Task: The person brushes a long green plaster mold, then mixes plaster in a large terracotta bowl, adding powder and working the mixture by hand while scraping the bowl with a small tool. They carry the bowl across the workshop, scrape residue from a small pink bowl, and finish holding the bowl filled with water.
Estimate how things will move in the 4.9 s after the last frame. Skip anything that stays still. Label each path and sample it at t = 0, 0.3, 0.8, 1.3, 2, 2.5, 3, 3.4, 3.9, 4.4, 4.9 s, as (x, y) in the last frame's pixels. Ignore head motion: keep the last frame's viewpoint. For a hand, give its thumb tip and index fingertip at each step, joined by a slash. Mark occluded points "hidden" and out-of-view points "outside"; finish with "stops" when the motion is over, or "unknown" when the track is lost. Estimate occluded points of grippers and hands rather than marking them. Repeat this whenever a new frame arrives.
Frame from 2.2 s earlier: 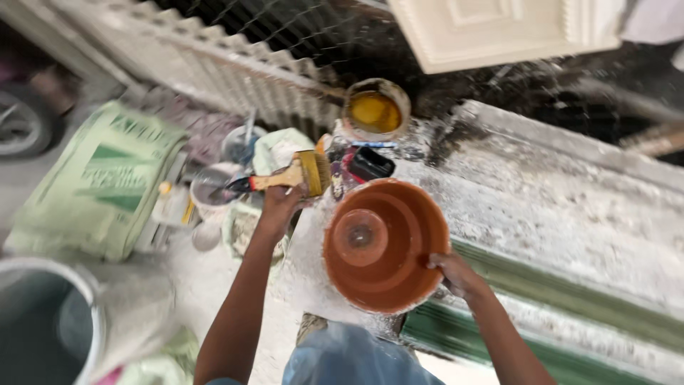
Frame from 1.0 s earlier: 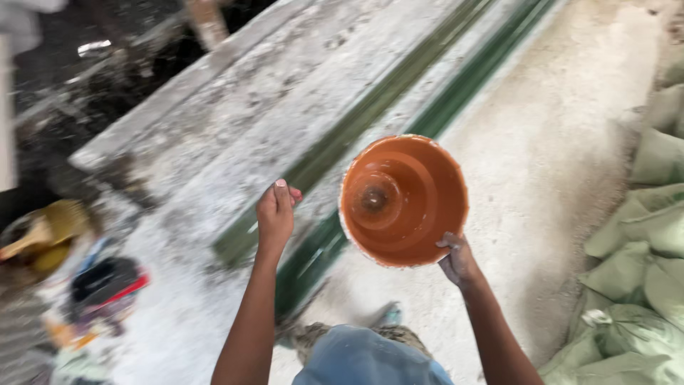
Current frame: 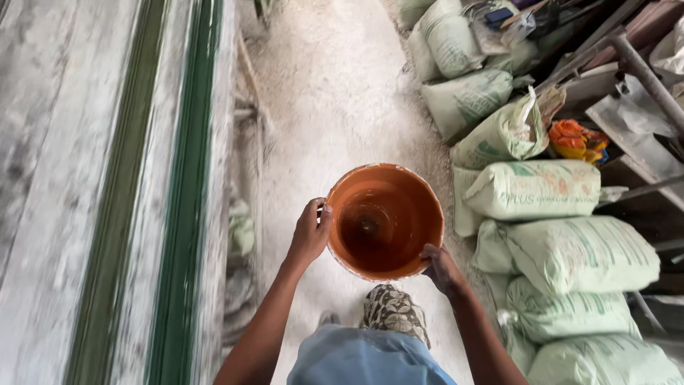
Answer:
terracotta bowl: (384, 221) (386, 137) (366, 29) outside outside outside outside outside outside outside outside
left hand: (329, 206)/(325, 201) (344, 122)/(339, 122) (330, 14)/(327, 26) outside outside outside outside outside outside outside outside
right hand: (430, 246)/(419, 246) (420, 173)/(416, 175) (402, 54)/(399, 57) outside outside outside outside outside outside outside outside

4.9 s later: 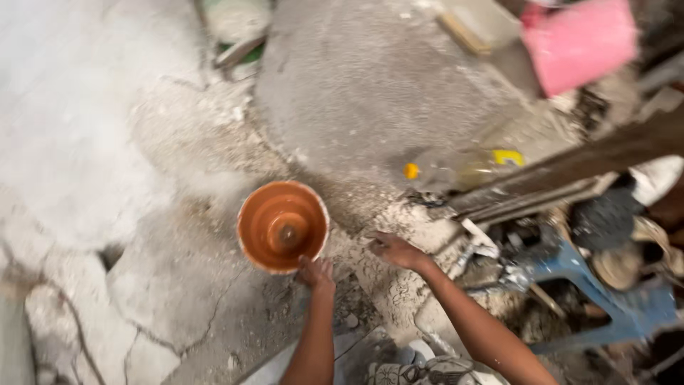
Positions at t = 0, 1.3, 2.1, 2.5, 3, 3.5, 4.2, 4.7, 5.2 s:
pink plastic dipper: (580, 45) (421, 257) (429, 247) (430, 249) (424, 248) (422, 247) (417, 246) (420, 249) (422, 249)
left hand: (303, 248)/(294, 256) (404, 285)/(395, 283) (411, 275)/(405, 279) (411, 274)/(403, 280) (407, 273)/(399, 277) stops
right hand: (362, 246)/(359, 230) (473, 243)/(476, 234) (473, 245)/(475, 237) (488, 246)/(483, 240) (492, 258)/(487, 241) stops

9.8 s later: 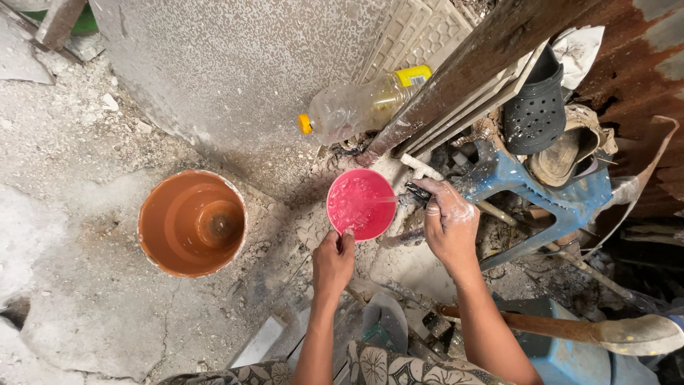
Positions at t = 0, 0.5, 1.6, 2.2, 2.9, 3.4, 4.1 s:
left hand: (349, 234)/(347, 246) (349, 234)/(348, 246) (349, 234)/(345, 244) (350, 235)/(344, 245) (349, 236)/(345, 247) (346, 222)/(338, 234) (342, 229)/(339, 239)
right hand: (436, 200)/(418, 182) (436, 201)/(419, 182) (434, 199)/(416, 183) (432, 200)/(416, 183) (432, 200)/(416, 184) (418, 198)/(407, 181) (420, 194)/(407, 174)

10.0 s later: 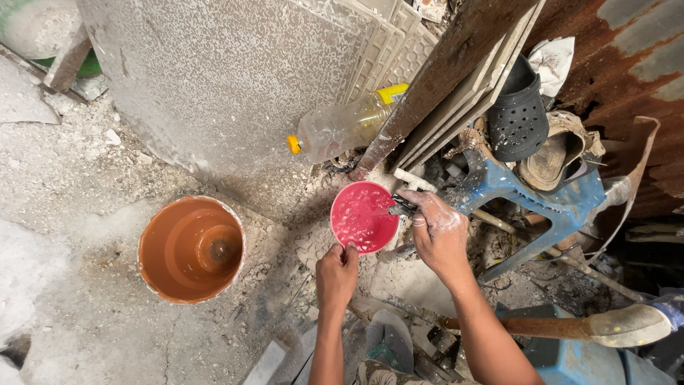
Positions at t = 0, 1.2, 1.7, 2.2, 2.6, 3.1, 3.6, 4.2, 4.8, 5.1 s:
pink plastic dipper: (364, 217) (342, 219) (246, 251) (184, 299) (156, 313) (130, 294) (182, 264) (368, 215) (368, 208) (365, 207)
left hand: (351, 245)/(350, 262) (332, 252)/(331, 267) (251, 285)/(263, 299) (203, 325)/(207, 338) (185, 329)/(186, 342) (177, 304)/(174, 318) (213, 285)/(205, 289) (361, 251)/(353, 254) (360, 247)/(354, 249) (357, 245)/(350, 249)
right hand: (419, 211)/(404, 192) (436, 233)/(426, 244) (308, 235)/(305, 240) (254, 257)/(250, 256) (260, 255)/(255, 252) (276, 250)/(268, 248) (412, 256)/(401, 251) (390, 187)/(393, 174) (403, 192)/(397, 180) (405, 191)/(399, 179)

